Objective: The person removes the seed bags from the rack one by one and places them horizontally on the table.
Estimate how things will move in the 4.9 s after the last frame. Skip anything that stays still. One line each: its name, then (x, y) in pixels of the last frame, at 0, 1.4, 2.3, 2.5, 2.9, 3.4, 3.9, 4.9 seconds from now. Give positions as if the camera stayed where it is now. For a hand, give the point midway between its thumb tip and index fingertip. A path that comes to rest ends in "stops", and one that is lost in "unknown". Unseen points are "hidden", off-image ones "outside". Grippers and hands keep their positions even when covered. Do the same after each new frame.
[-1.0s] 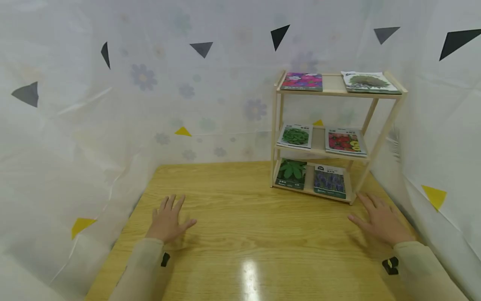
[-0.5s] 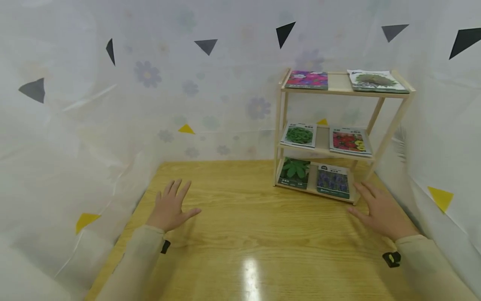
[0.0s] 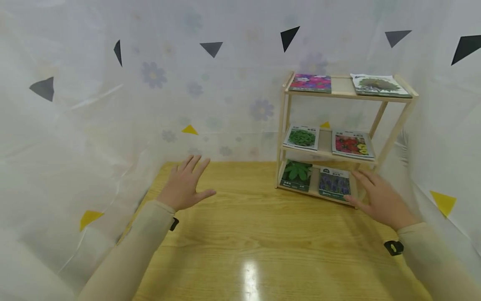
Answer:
left hand: (215, 176) (292, 105) (311, 101) (313, 103) (311, 104) (311, 103) (309, 102) (296, 101)
right hand: (350, 185) (315, 101) (312, 92) (311, 94) (312, 94) (313, 95) (313, 96) (314, 107)

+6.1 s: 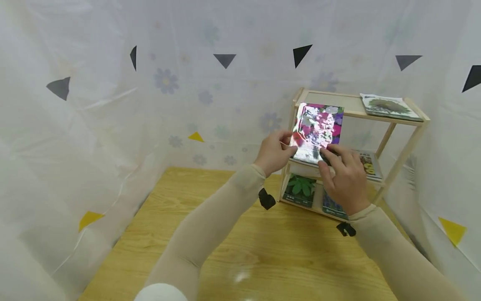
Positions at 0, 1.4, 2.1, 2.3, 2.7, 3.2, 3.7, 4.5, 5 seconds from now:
pink and purple flower seed bag: (316, 135) (247, 181) (229, 199) (225, 204) (210, 212) (198, 225) (191, 227) (182, 226) (184, 227)
left hand: (298, 141) (237, 182) (216, 199) (212, 204) (196, 215) (182, 228) (175, 228) (171, 228) (171, 228)
right hand: (324, 156) (262, 194) (237, 215) (232, 219) (215, 233) (202, 249) (193, 257) (184, 261) (184, 261)

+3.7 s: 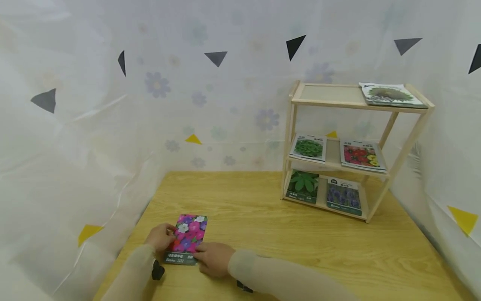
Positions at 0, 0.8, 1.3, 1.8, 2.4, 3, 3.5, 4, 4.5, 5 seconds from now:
pink and purple flower seed bag: (187, 238) (179, 237) (180, 239) (180, 238) (180, 238) (179, 253) stops
left hand: (178, 234) (174, 234) (174, 234) (174, 234) (174, 232) (191, 214) (215, 204) (244, 184) (296, 147) (357, 118)
right hand: (197, 263) (189, 267) (189, 267) (189, 266) (190, 263) (227, 219) (283, 188) (334, 164) (385, 131) (400, 103)

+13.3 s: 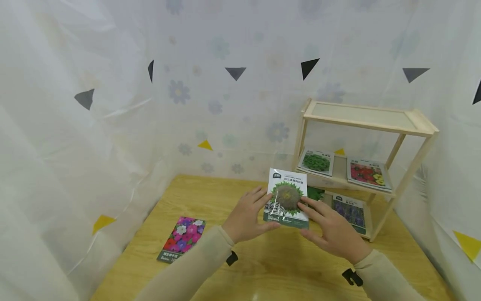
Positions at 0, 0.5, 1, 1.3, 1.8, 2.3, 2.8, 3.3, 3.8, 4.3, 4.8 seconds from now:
white sunflower seed bag: (287, 197) (277, 203) (266, 208) (259, 210) (247, 215) (236, 221) (232, 226) (228, 235) (224, 242) (220, 244) (218, 245)
left hand: (278, 209) (268, 215) (258, 221) (251, 222) (239, 227) (227, 232) (224, 235) (221, 235) (217, 243) (214, 248) (214, 248)
right hand: (302, 219) (292, 223) (281, 227) (274, 229) (261, 232) (249, 239) (244, 245) (237, 252) (232, 262) (227, 265) (223, 263)

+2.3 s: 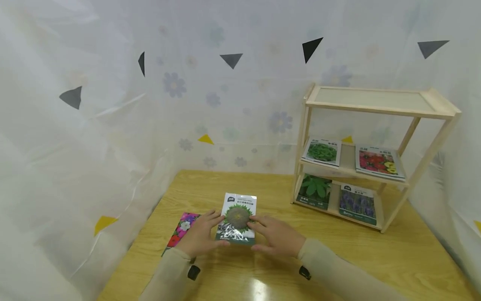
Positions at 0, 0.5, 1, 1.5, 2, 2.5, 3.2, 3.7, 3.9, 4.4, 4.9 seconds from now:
white sunflower seed bag: (238, 218) (234, 224) (230, 232) (227, 239) (223, 242) stops
left hand: (230, 229) (226, 232) (224, 232) (221, 240) (218, 244) (218, 244) (219, 245) (219, 243) (218, 241) (220, 235) (232, 226)
right hand: (252, 236) (247, 242) (241, 249) (236, 259) (231, 261) (227, 260) (227, 259) (227, 259) (228, 260) (243, 251) (274, 228)

